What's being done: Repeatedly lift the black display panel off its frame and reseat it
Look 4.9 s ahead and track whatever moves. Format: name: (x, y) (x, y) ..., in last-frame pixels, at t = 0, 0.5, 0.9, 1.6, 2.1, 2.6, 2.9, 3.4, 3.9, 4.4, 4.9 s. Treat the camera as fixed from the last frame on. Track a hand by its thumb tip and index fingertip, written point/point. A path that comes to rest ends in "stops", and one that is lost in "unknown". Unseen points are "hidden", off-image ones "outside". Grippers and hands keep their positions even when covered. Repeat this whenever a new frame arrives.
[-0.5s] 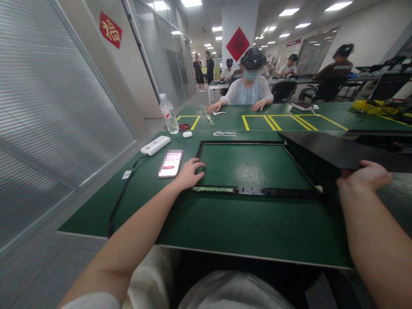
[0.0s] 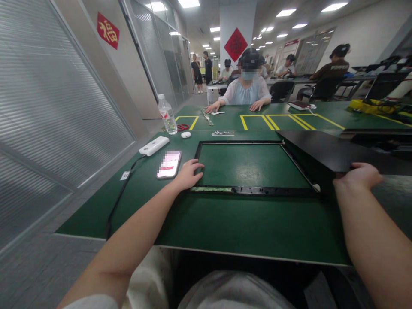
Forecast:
black display panel: (341, 152) (338, 155) (338, 154) (337, 155) (336, 154) (336, 150) (315, 140) (267, 151) (246, 152) stops
left hand: (202, 174)/(205, 169) (201, 174)/(205, 169) (201, 173)/(204, 168) (201, 173)/(204, 168) (201, 173)/(204, 168) (201, 174)/(204, 167) (200, 168)/(202, 163) (192, 156)/(198, 152) (180, 152)/(183, 144) (186, 156)/(187, 148) (191, 163)/(189, 154)
right hand: (348, 162)/(368, 166) (349, 155)/(346, 157) (355, 161)/(348, 165) (342, 167)/(349, 166) (343, 168)/(349, 168) (348, 161)/(356, 160) (347, 155)/(353, 153) (325, 154)/(321, 147) (308, 161)/(297, 156) (306, 161)/(300, 156) (307, 158)/(302, 157)

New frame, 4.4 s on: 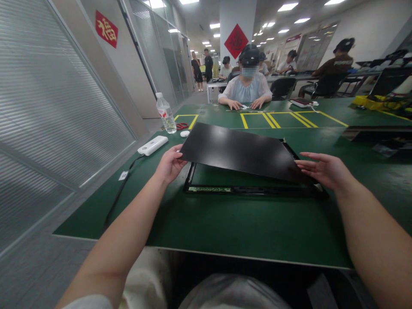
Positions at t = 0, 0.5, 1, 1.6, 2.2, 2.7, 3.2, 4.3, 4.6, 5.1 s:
black display panel: (241, 150) (243, 153) (244, 153) (245, 156) (246, 158) (247, 158) (247, 159) (248, 160) stops
left hand: (182, 155)/(184, 147) (187, 162)/(185, 153) (189, 163)/(187, 154) (192, 166)/(190, 157) (197, 166)/(193, 159) (201, 168)/(197, 158) (202, 168)/(199, 157) (202, 166)/(199, 161) (201, 171)/(199, 166) (200, 171)/(198, 166)

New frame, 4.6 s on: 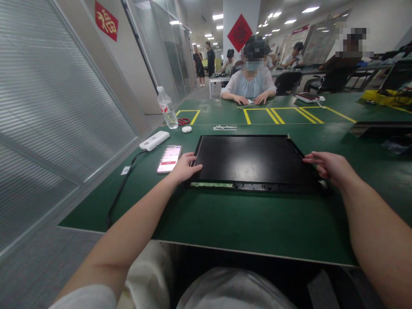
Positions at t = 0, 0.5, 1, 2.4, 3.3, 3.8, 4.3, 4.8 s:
left hand: (202, 166)/(200, 161) (202, 167)/(200, 162) (201, 167)/(200, 161) (211, 177)/(211, 161) (212, 193)/(221, 170) unknown

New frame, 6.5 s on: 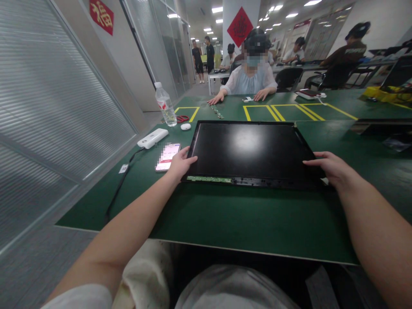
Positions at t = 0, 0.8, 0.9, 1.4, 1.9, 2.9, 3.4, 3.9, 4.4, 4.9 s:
left hand: (197, 158)/(191, 146) (199, 160)/(193, 148) (198, 160)/(192, 148) (199, 160)/(193, 148) (198, 160)/(192, 148) (198, 153)/(195, 148) (200, 154)/(198, 147) (196, 163)/(201, 152) (197, 158)/(200, 151) (199, 153)/(202, 142)

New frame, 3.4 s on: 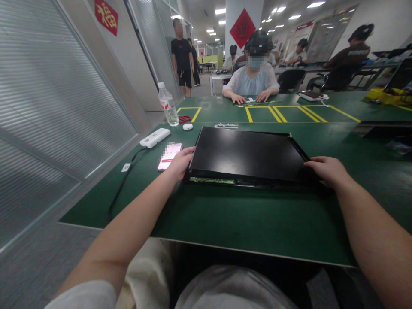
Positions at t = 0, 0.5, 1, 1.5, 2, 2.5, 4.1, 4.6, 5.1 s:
black display panel: (249, 154) (249, 155) (250, 155) (248, 150) (247, 143) (256, 140) hidden hidden (355, 147)
left hand: (202, 154)/(200, 147) (198, 163)/(202, 152) (199, 158)/(202, 151) (201, 153)/(204, 142) (201, 152)/(204, 137) (188, 148)/(194, 137) (217, 183)/(222, 177) stops
right hand: (303, 164)/(308, 163) (303, 163)/(307, 159) (303, 163)/(306, 159) (303, 163)/(304, 160) (306, 159)/(306, 159) (327, 146)/(319, 146) unknown

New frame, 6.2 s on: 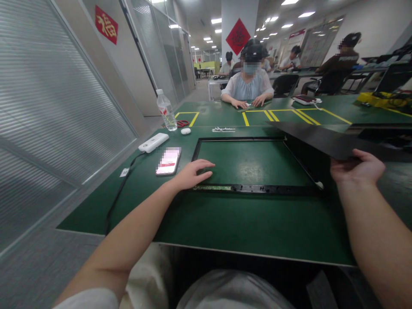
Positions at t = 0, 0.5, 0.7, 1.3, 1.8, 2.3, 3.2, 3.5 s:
black display panel: (332, 141) (291, 140) (278, 145) (253, 149) (241, 142) (249, 137) (251, 147) (250, 152)
left hand: (211, 174)/(216, 168) (200, 158)/(199, 149) (191, 157)/(196, 147) (183, 147)/(188, 141) (184, 148)/(189, 137) (195, 156)/(192, 142) (198, 163)/(197, 150) (199, 165)/(199, 153)
right hand: (350, 152)/(356, 150) (343, 146)/(347, 140) (340, 146)/(335, 135) (309, 153)/(304, 151) (313, 156)/(310, 142) (310, 157)/(313, 142) (303, 159)/(308, 145) (300, 161)/(304, 148)

